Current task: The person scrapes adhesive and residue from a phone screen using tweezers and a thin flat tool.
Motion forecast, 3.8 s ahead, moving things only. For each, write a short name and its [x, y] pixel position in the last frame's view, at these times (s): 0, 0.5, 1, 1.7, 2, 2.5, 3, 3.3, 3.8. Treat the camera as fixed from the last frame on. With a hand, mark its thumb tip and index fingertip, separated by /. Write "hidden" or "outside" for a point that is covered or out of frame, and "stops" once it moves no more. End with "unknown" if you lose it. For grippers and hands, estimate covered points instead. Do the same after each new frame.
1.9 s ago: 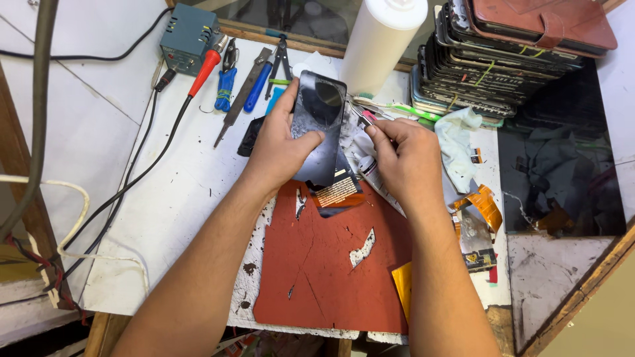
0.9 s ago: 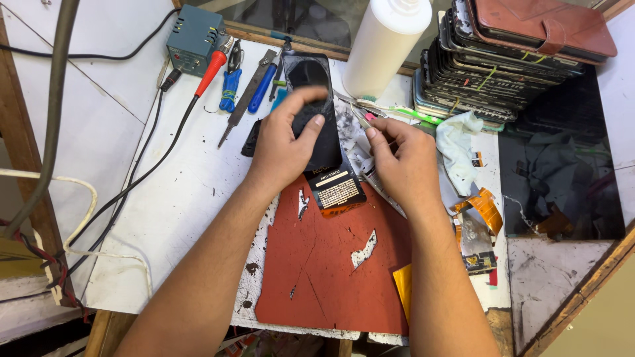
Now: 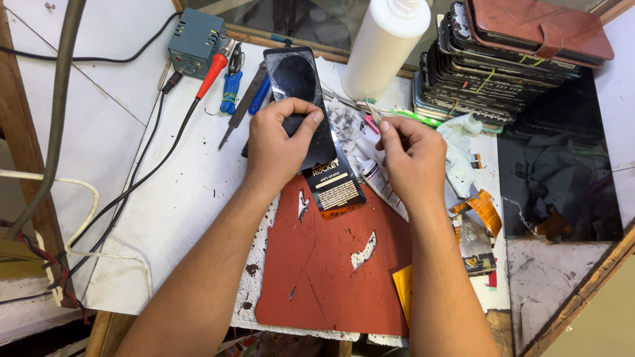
black phone screen panel: [301, 107] [302, 109] [312, 112] [305, 106] [307, 106] [303, 101] [312, 108] [315, 110] [307, 110]
curved metal tweezers: [379, 121] [377, 120] [349, 147] [352, 144] [348, 142] [344, 150] [361, 131] [376, 123] [387, 142]
left hand: [319, 113]/[317, 114] [315, 111]/[321, 108] [309, 114]/[307, 72] [300, 107]/[277, 56] [300, 108]/[268, 55] [298, 105]/[257, 48] [311, 112]/[272, 57] [316, 113]/[279, 55] [313, 118]/[299, 81]
right hand: [384, 125]/[377, 128] [380, 126]/[374, 130] [349, 150]/[355, 145] [359, 144]/[362, 142] [354, 147]/[358, 142] [352, 150]/[356, 147] [365, 134]/[368, 127] [374, 135]/[387, 110] [376, 133]/[384, 108]

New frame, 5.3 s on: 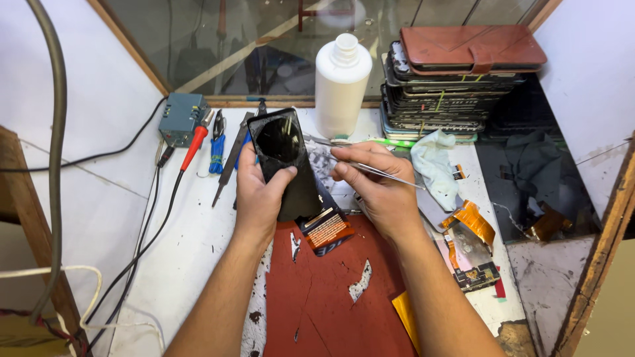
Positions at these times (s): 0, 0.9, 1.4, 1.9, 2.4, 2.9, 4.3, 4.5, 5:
curved metal tweezers: [382, 174] [359, 170] [352, 170] [353, 168] [349, 171] [353, 174] [360, 171] stops
right hand: [338, 170]/[333, 152] [332, 171]/[333, 167] [328, 172]/[324, 166] [326, 170]/[326, 166] [326, 172]/[324, 167] [328, 175]/[325, 167] [332, 173]/[328, 166] stops

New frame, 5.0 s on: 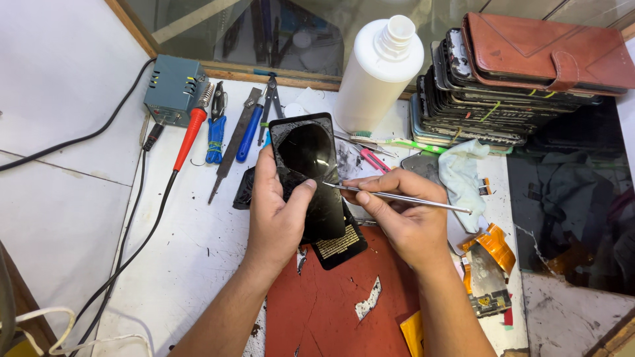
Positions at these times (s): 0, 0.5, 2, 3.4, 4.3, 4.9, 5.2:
curved metal tweezers: [397, 196] [396, 193] [393, 197] [393, 195] [390, 192] [384, 194] [383, 196]

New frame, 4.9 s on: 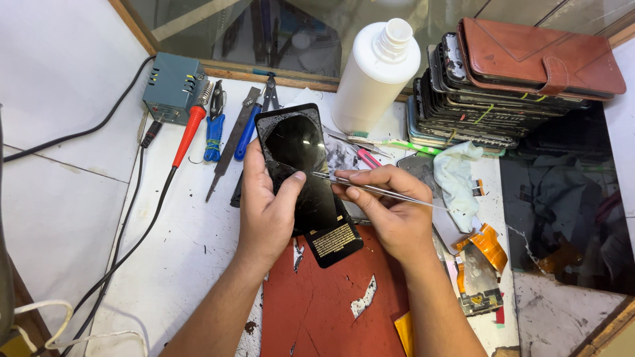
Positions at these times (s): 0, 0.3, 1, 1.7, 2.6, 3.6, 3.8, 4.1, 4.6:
black phone screen panel: [298, 169] [300, 170] [296, 169] [302, 172] [302, 172] [297, 171] [299, 172] [299, 172] [325, 236]
curved metal tweezers: [379, 191] [378, 193] [375, 191] [385, 189] [380, 195] [382, 192] [380, 192] [386, 188] [412, 174]
left hand: [299, 173]/[285, 126] [301, 177]/[285, 130] [298, 175]/[278, 125] [300, 177]/[289, 129] [299, 176]/[286, 130] [294, 172]/[285, 129] [297, 172]/[284, 128] [296, 173]/[287, 130] [315, 230]/[296, 170]
right hand: [353, 190]/[353, 182] [352, 193]/[349, 184] [350, 191]/[351, 184] [357, 191]/[354, 184] [349, 195]/[346, 183] [353, 192]/[352, 183] [352, 191]/[349, 183] [356, 189]/[352, 181] [384, 168]/[383, 161]

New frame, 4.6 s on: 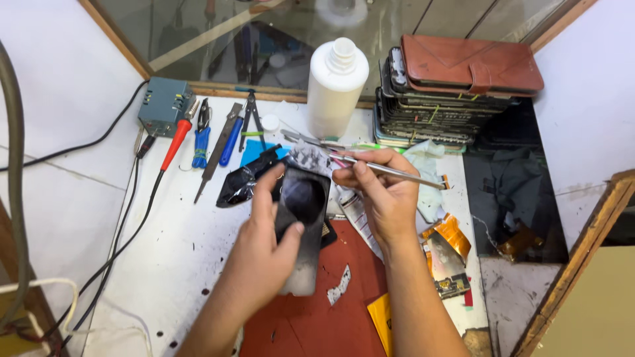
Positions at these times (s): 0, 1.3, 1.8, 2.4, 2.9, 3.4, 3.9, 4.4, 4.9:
black phone screen panel: [300, 230] [422, 300] [422, 300] [422, 300] [422, 300] [422, 300] [422, 300] [422, 300] [321, 265]
curved metal tweezers: [387, 170] [380, 170] [396, 174] [376, 170] [377, 169] [400, 174] [353, 171] [378, 171] [394, 166]
brown leather flip phone case: [471, 65] [532, 52] [532, 50] [556, 44] [559, 43] [509, 51] stops
left hand: [296, 227]/[276, 170] [495, 75]/[502, 43] [494, 68]/[501, 34] [508, 45]/[515, 35] [497, 53]/[506, 45] [513, 73]/[539, 15] [473, 333]/[480, 323] outside/[419, 341] [337, 262]/[277, 199]
right hand: [360, 165]/[359, 159] [334, 172]/[335, 164] [335, 169]/[334, 160] [341, 169]/[339, 160] [340, 170]/[343, 165] [338, 174]/[345, 157] [320, 170]/[318, 162] [344, 168]/[344, 161] [358, 163]/[357, 153]

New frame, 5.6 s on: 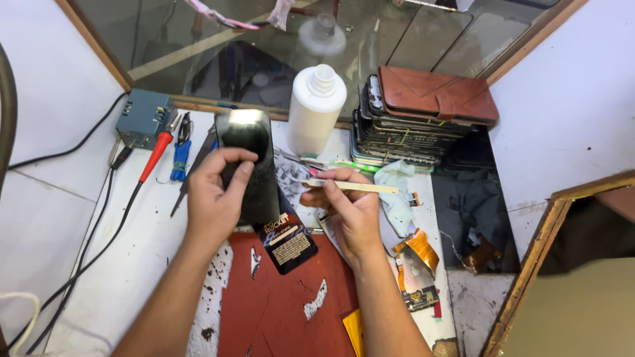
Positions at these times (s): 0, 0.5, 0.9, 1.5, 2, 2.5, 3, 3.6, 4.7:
black phone screen panel: [249, 167] [279, 178] [275, 178] [243, 163] [240, 165] [247, 173] [253, 175] stops
curved metal tweezers: [351, 185] [350, 186] [347, 188] [357, 180] [357, 184] [357, 189] [338, 197] stops
left hand: [250, 165]/[252, 156] [296, 195]/[294, 189] [285, 186]/[283, 189] [277, 190]/[264, 170] [271, 183]/[256, 180] [263, 182]/[263, 167] [267, 185]/[210, 131] [267, 186]/[231, 136] [264, 185]/[227, 134]
right hand: [329, 184]/[324, 177] [341, 184]/[332, 187] [338, 185]/[329, 185] [356, 174]/[347, 177] [346, 178]/[339, 178] [332, 184]/[332, 179] [310, 195]/[312, 185] stops

